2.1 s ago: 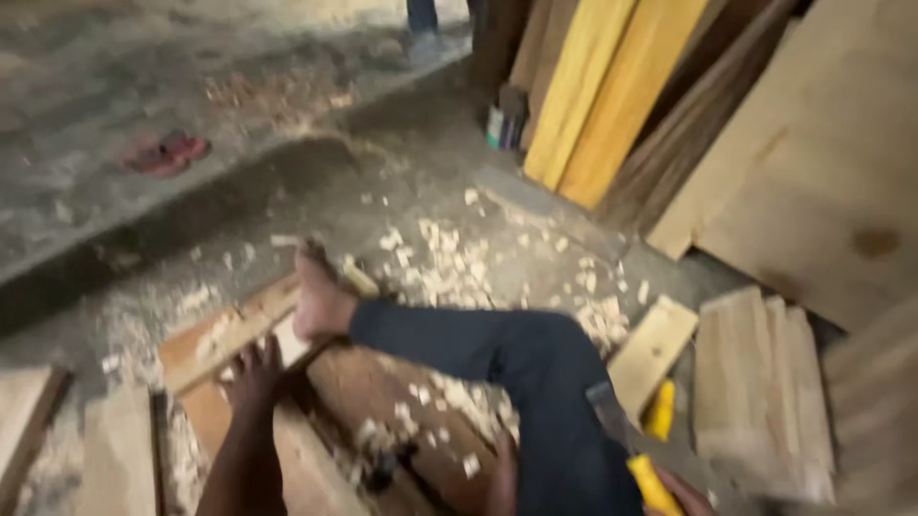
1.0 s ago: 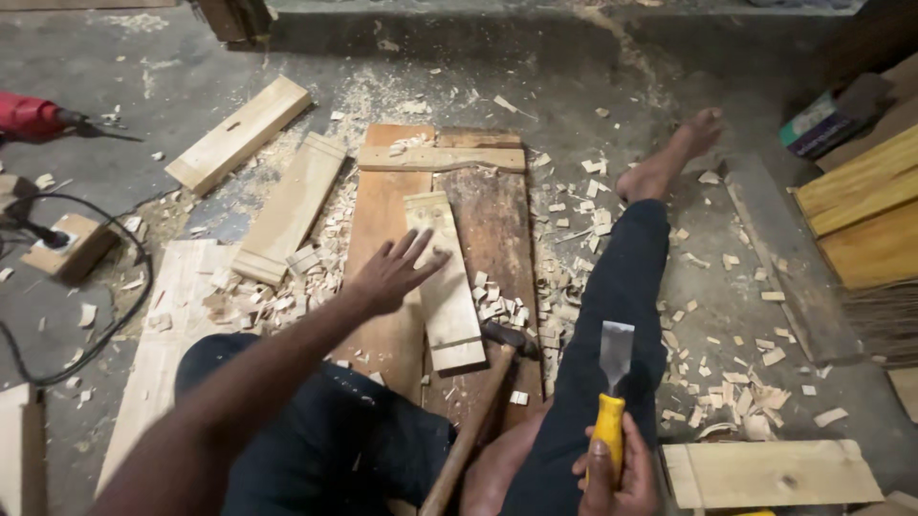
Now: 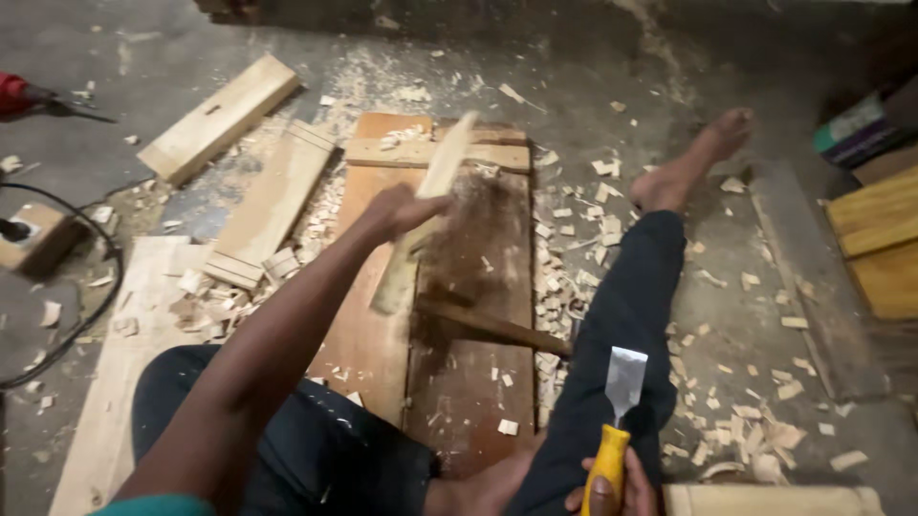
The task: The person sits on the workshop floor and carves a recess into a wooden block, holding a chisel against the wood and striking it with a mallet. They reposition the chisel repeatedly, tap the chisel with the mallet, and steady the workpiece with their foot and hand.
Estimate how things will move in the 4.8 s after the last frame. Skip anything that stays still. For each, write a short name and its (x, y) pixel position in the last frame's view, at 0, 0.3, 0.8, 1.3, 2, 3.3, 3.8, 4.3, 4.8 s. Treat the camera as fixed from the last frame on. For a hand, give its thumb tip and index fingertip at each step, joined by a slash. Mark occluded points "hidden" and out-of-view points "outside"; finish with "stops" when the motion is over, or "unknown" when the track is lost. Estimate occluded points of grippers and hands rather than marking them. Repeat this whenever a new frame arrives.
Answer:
yellow-handled chisel: (614, 437) (613, 420) (555, 421) (309, 300) (366, 344) (286, 323) (308, 351) (339, 320) (362, 318)
wooden-handled hammer: (502, 330) (502, 330) (502, 330) (524, 343) outside (673, 515) (636, 507) (564, 496) (508, 441)
pale wooden block with notched ends: (426, 212) (376, 252) (368, 289) stops
left hand: (450, 207)/(420, 220) (391, 243)/(369, 261) (440, 371)/(440, 316) (326, 308)/(308, 286) (389, 363)/(373, 336) (322, 334)/(308, 316) (342, 359)/(333, 358) (371, 338)/(357, 334) (393, 337)/(377, 331)
right hand: (601, 474)/(621, 440) (596, 454)/(620, 413) (560, 465)/(559, 425) (511, 313)/(513, 314) outside outside outside outside (465, 386)/(466, 350)

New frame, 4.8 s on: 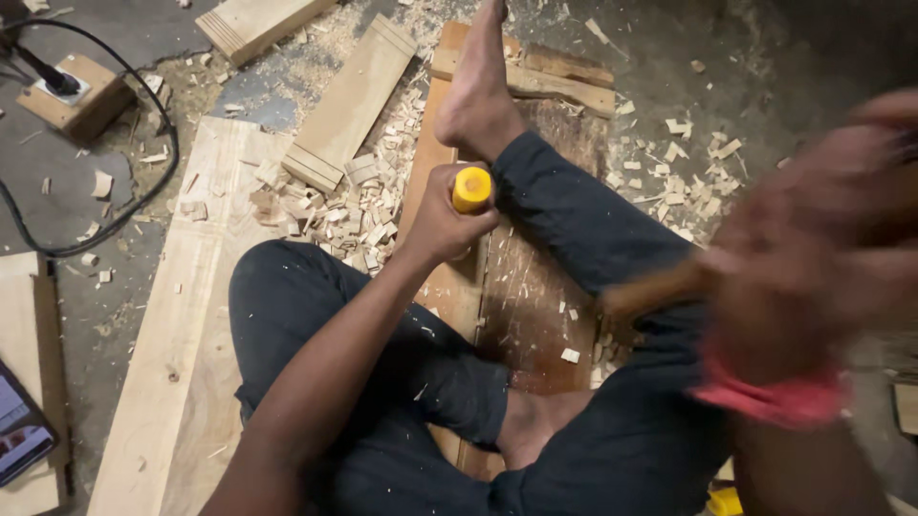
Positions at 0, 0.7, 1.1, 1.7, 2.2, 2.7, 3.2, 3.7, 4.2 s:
yellow-handled chisel: (470, 192) (471, 207) (479, 196) (483, 153) (470, 177) (484, 155) (486, 208) (468, 195) (471, 206)
wooden-handled hammer: (688, 280) (531, 228) (829, 191) (861, 210) (659, 169) (762, 291) (850, 344) (555, 215) (527, 240)
left hand: (497, 215)/(483, 206) (503, 228)/(500, 209) (505, 221)/(492, 208) (508, 178)/(497, 175) (499, 187)/(490, 186) (509, 180)/(502, 174) (512, 232)/(505, 220) (494, 215)/(484, 202) (504, 221)/(500, 212)
right hand: (637, 237)/(658, 200) (558, 263)/(562, 239) (445, 59)/(447, 33) (687, 219)/(693, 189) (638, 238)/(635, 200) (690, 313)/(691, 299) (719, 234)/(727, 201) (556, 254)/(555, 226) (522, 271)/(529, 241)

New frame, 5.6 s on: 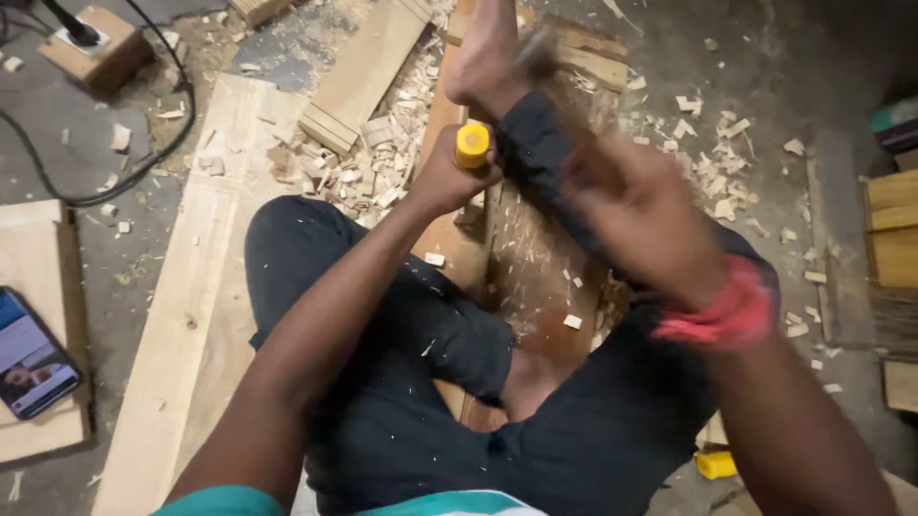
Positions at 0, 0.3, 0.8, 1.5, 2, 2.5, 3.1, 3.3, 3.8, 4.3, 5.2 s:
yellow-handled chisel: (472, 146) (467, 173) (442, 208) (496, 154) (495, 166) (501, 160) (491, 163) stops
wooden-handled hammer: (577, 136) (814, 249) (766, 371) (728, 326) (547, 191) (548, 193) (549, 196) (593, 171) (567, 184) (555, 192) (801, 131)
left hand: (501, 174)/(488, 162) (493, 184)/(480, 182) (485, 216)/(460, 198) (522, 174)/(509, 163) (524, 189)/(523, 165) (524, 186)/(511, 175) (514, 196)/(514, 179) (513, 190)/(505, 176) (516, 191)/(507, 175) (512, 185)/(506, 175) (509, 190)/(499, 178)
right hand: (577, 191)/(577, 170) (797, 180)/(809, 167) (711, 365)/(718, 363) (676, 324)/(680, 315) (571, 215)/(578, 202) (543, 177)/(550, 165) (563, 231)/(571, 211) (599, 206)/(603, 189) (571, 213)/(587, 222) (554, 234)/(565, 235) (610, 195)/(621, 187)

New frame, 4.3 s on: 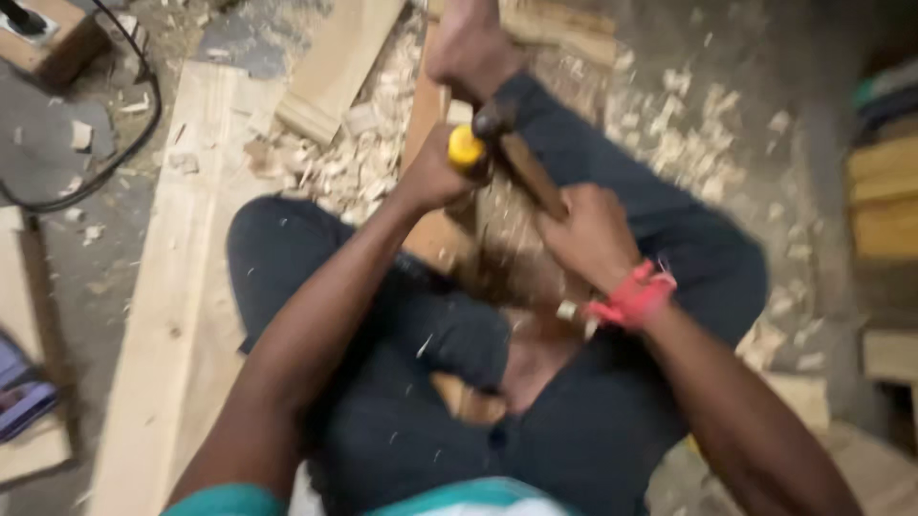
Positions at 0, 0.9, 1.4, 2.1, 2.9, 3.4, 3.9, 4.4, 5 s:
wooden-handled hammer: (534, 179) (783, 110) (705, 189) (516, 178) (690, 129) (562, 121) (528, 152) (531, 162) (528, 159)
left hand: (489, 174)/(482, 163) (487, 178)/(475, 166) (489, 169)/(476, 162) (480, 172)/(478, 148) (485, 166)/(479, 152) (486, 165)/(478, 152) (487, 166)/(490, 142) (482, 171)/(484, 150) (472, 159)/(470, 144)
right hand: (534, 223)/(545, 223) (590, 182)/(601, 173) (675, 130)/(676, 139) (541, 211)/(556, 194) (614, 144)/(610, 144) (551, 178)/(551, 170) (545, 197)/(547, 188) (534, 198)/(541, 195) (533, 202)/(551, 202)

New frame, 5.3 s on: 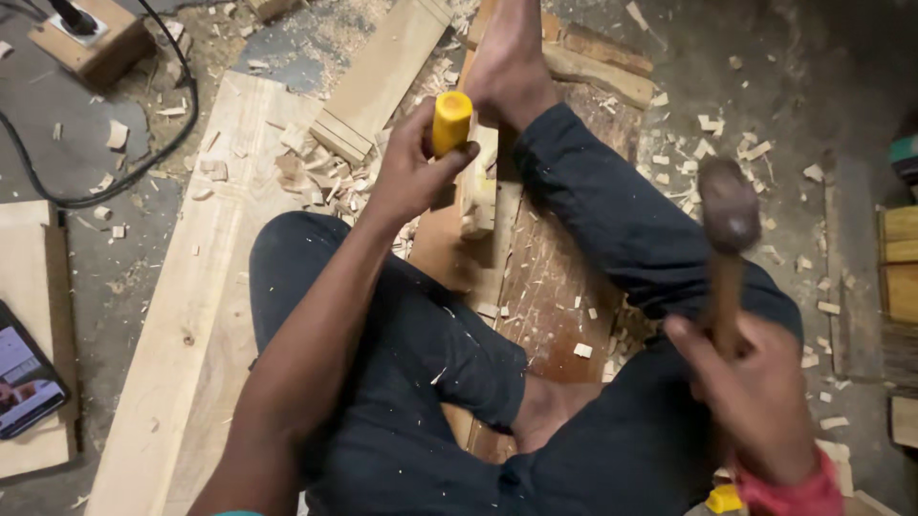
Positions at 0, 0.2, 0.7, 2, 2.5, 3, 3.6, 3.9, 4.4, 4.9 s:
yellow-handled chisel: (450, 129) (445, 148) (476, 178) (509, 178) (507, 167) (509, 158) (459, 195) (470, 164) (486, 171) (491, 161)
wooden-handled hammer: (724, 294) (754, 370) (727, 383) (825, 201) (823, 217) (798, 198) (688, 283) (697, 337) (674, 335) (669, 335)
left hand: (478, 150)/(465, 121) (491, 159)/(469, 143) (515, 194)/(495, 191) (533, 203)/(516, 190) (532, 191)/(517, 182) (538, 189)/(523, 176) (498, 204)/(484, 201) (517, 179)/(497, 175) (527, 186)/(504, 184) (525, 177)/(508, 176)
right hand: (673, 326)/(695, 357) (702, 386)/(727, 418) (688, 390)/(696, 414) (720, 208)/(723, 223) (725, 240)/(727, 247) (715, 190)/(716, 195) (655, 320)/(668, 328) (677, 362)/(681, 364) (659, 358)/(661, 358) (655, 360)/(656, 358)

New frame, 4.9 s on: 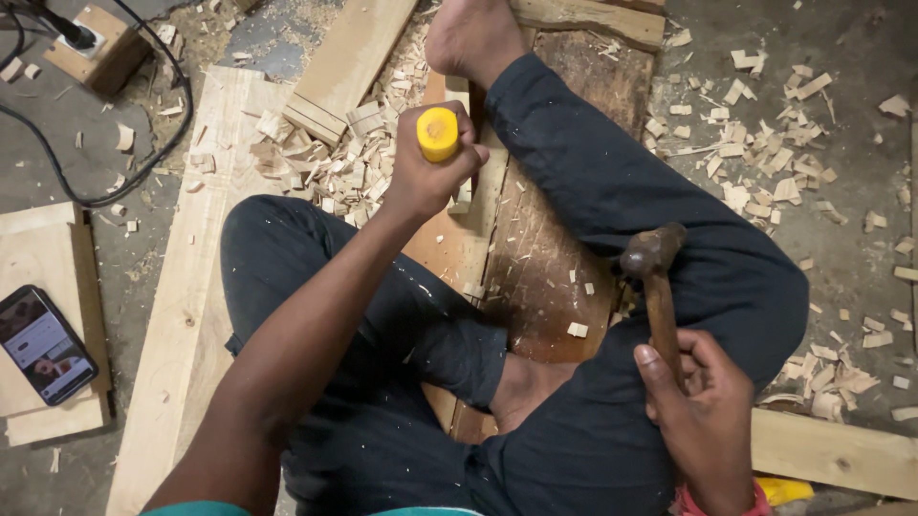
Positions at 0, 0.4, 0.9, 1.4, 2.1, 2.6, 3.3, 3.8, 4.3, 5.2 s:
yellow-handled chisel: (438, 136) (458, 129) (466, 148) (457, 156) (465, 228) (453, 85) (498, 123) (491, 110) (494, 109) (489, 115)
wooden-handled hammer: (661, 322) (640, 298) (514, 169) (503, 179) (541, 234) (717, 343) (709, 342) (677, 323) (659, 238) (886, 185)
left hand: (478, 151)/(459, 151) (493, 154)/(477, 143) (509, 163)/(498, 146) (496, 169)/(484, 142) (493, 237)/(478, 225) (508, 105)/(476, 80) (519, 155)/(519, 142) (515, 139)/(514, 131) (516, 150)/(512, 136) (514, 148)/(503, 126)
right hand: (641, 352)/(646, 349) (618, 333)/(627, 327) (546, 219)/(570, 170) (538, 210)/(555, 181) (531, 275)/(547, 263) (675, 351)/(679, 361) (668, 347)/(671, 361) (637, 333)/(644, 337) (609, 272)/(622, 272) (405, 10)/outside

